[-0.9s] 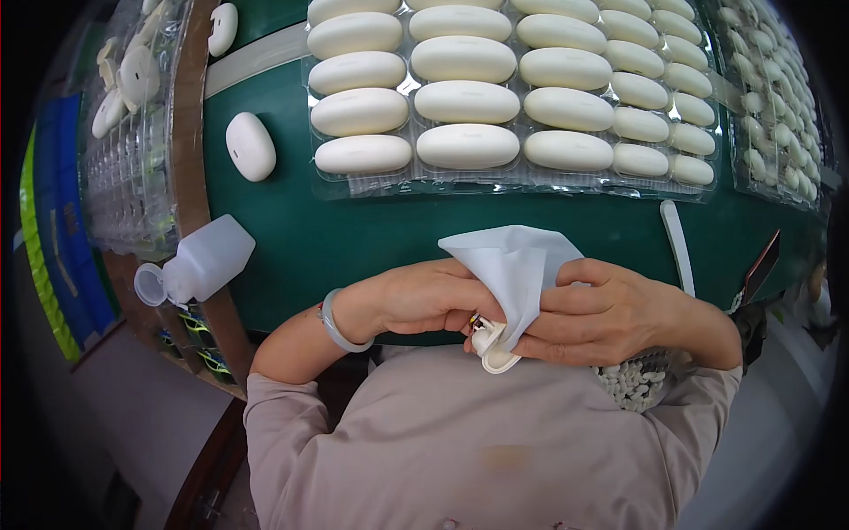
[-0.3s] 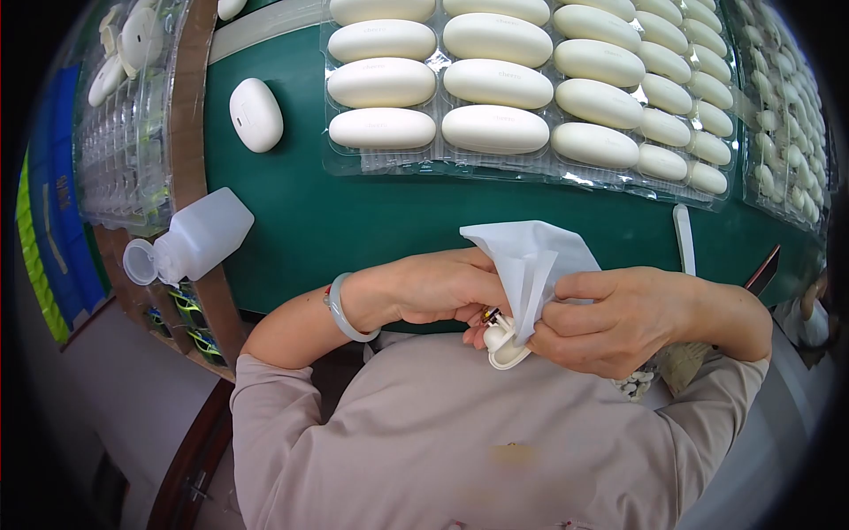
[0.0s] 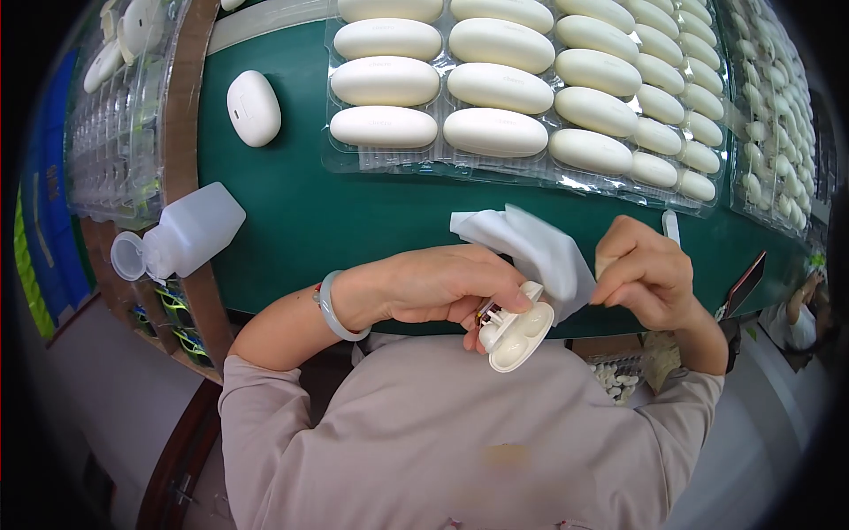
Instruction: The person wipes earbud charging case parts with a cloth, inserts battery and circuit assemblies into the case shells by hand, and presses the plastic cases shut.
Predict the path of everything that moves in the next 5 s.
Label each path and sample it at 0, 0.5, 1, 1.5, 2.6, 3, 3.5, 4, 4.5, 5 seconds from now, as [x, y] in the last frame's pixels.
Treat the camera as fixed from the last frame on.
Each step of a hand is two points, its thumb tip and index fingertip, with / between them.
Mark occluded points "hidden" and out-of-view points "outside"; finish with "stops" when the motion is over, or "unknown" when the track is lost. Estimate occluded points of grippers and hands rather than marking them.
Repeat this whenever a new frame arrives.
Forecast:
white earbud case assembly with battery: [515, 327] [519, 322] [525, 315] [547, 263] [540, 251] [520, 234] [524, 235] [540, 253] [538, 257] [546, 252]
white wiping cloth: [537, 252] [534, 236] [558, 235] [586, 223] [623, 236] [573, 225] [576, 229] [674, 226] [605, 253] [594, 238]
left hand: [528, 296]/[527, 322] [532, 309]/[547, 305] [541, 300]/[547, 298] [545, 314]/[554, 287] [529, 277]/[522, 291] [523, 266]/[513, 284] [522, 267]/[532, 272] [513, 270]/[527, 277] [521, 273]/[534, 268] [525, 283]/[534, 283]
right hand: [596, 317]/[593, 301] [582, 269]/[592, 247] [521, 350]/[543, 304] [565, 299]/[566, 282] [680, 251]/[668, 236] [540, 294]/[534, 271] [545, 295]/[553, 275] [717, 272]/[723, 262] [562, 298]/[586, 285] [537, 292]/[568, 268]

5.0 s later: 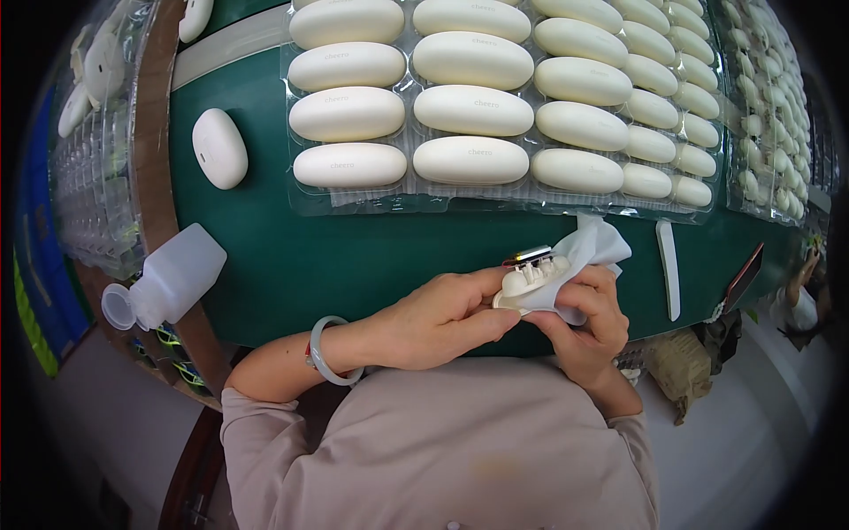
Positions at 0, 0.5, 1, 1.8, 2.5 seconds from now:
white earbud case assembly with battery: [532, 280] [534, 287] [541, 302] [538, 294] [539, 286]
white wiping cloth: [584, 258] [645, 256] [656, 258] stops
left hand: [510, 314]/[520, 311] [512, 310]/[544, 272] [516, 330]/[533, 268] [519, 339]/[532, 236] [523, 336]/[534, 223]
right hand: [525, 316]/[556, 293] [662, 302]/[690, 278] [538, 340]/[562, 257] [545, 324]/[563, 261] [546, 319]/[568, 265]

